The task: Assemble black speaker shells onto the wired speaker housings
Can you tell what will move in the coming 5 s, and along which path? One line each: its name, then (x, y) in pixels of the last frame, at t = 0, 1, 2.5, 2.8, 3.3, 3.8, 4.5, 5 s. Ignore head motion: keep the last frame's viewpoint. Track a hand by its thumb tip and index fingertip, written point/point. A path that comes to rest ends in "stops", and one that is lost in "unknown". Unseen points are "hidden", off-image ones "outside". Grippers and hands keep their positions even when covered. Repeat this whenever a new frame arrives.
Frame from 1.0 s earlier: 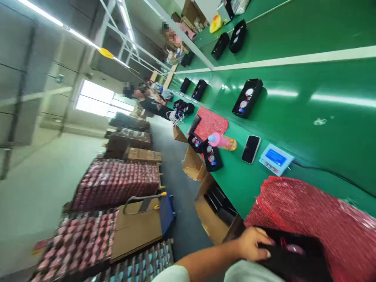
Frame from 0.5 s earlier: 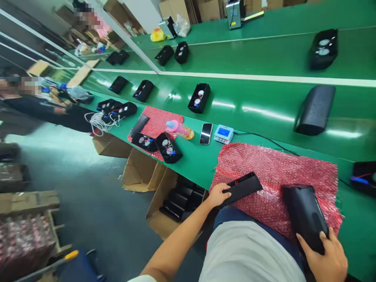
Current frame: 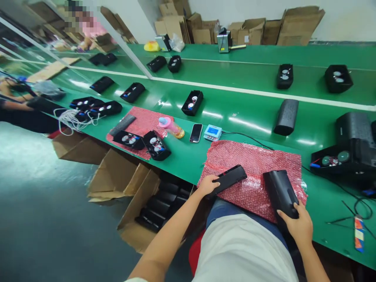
black wired speaker housing: (227, 180) (225, 181) (242, 175) (247, 175) stops
black speaker with shell fitted: (281, 196) (278, 191) (288, 168) (275, 127) hidden hidden hidden hidden
black wired speaker housing: (129, 140) (129, 140) (129, 140) (129, 140) (129, 140) (129, 140) (120, 146) (113, 148)
black wired speaker housing: (156, 145) (156, 145) (156, 145) (156, 145) (156, 145) (156, 145) (147, 153) (166, 160)
left hand: (218, 184)/(221, 182) (218, 184)/(221, 182) (257, 190)/(257, 185) (253, 176)/(252, 175) (196, 187)/(195, 186) (126, 154)/(128, 152) (126, 141)/(121, 141) (96, 143)/(104, 145)
right hand: (279, 209)/(291, 203) (282, 207)/(295, 195) (293, 175)/(311, 161) (284, 119)/(288, 117) unknown

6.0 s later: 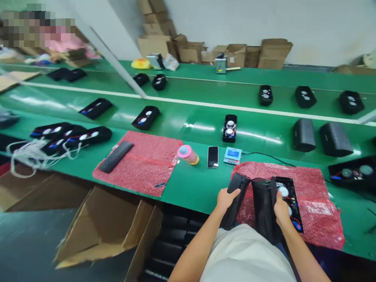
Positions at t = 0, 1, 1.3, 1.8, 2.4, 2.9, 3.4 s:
black wired speaker housing: (234, 200) (259, 201) stops
black wired speaker housing: (266, 208) (352, 222) (343, 217) (322, 205) (321, 206) (319, 205) (318, 205)
left hand: (238, 190)/(235, 194) (264, 206)/(262, 196) (262, 203)/(257, 192) (260, 201)/(252, 192) (261, 203)/(246, 190) (264, 205)/(256, 197) (263, 204)/(251, 192)
right hand: (278, 191)/(270, 200) (345, 210)/(340, 215) (339, 216)/(344, 214) (319, 207)/(308, 189) (320, 208)/(315, 200) stops

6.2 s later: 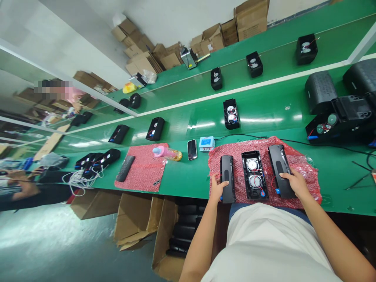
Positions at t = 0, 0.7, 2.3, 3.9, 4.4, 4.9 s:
black wired speaker housing: (227, 179) (227, 179) hidden (221, 178) (221, 178) (220, 182)

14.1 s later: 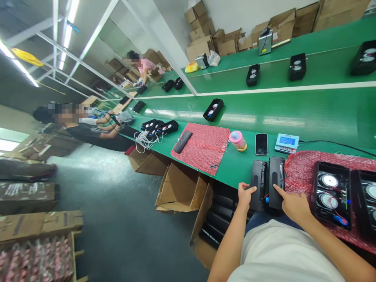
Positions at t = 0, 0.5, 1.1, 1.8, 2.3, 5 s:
black wired speaker housing: (258, 186) (259, 186) (260, 187) (263, 186) (271, 188) (259, 165)
black wired speaker housing: (276, 183) (276, 183) (276, 183) (287, 183) (292, 185) (286, 182)
left hand: (256, 188)/(247, 186) (256, 187)/(246, 189) (256, 187)/(246, 188) (257, 185)/(247, 187) (269, 189)/(255, 181) unknown
right hand: (287, 199)/(275, 186) (288, 200)/(275, 186) (288, 201)/(275, 186) (293, 202)/(303, 194) (302, 216)/(308, 199) (308, 268)/(270, 211)

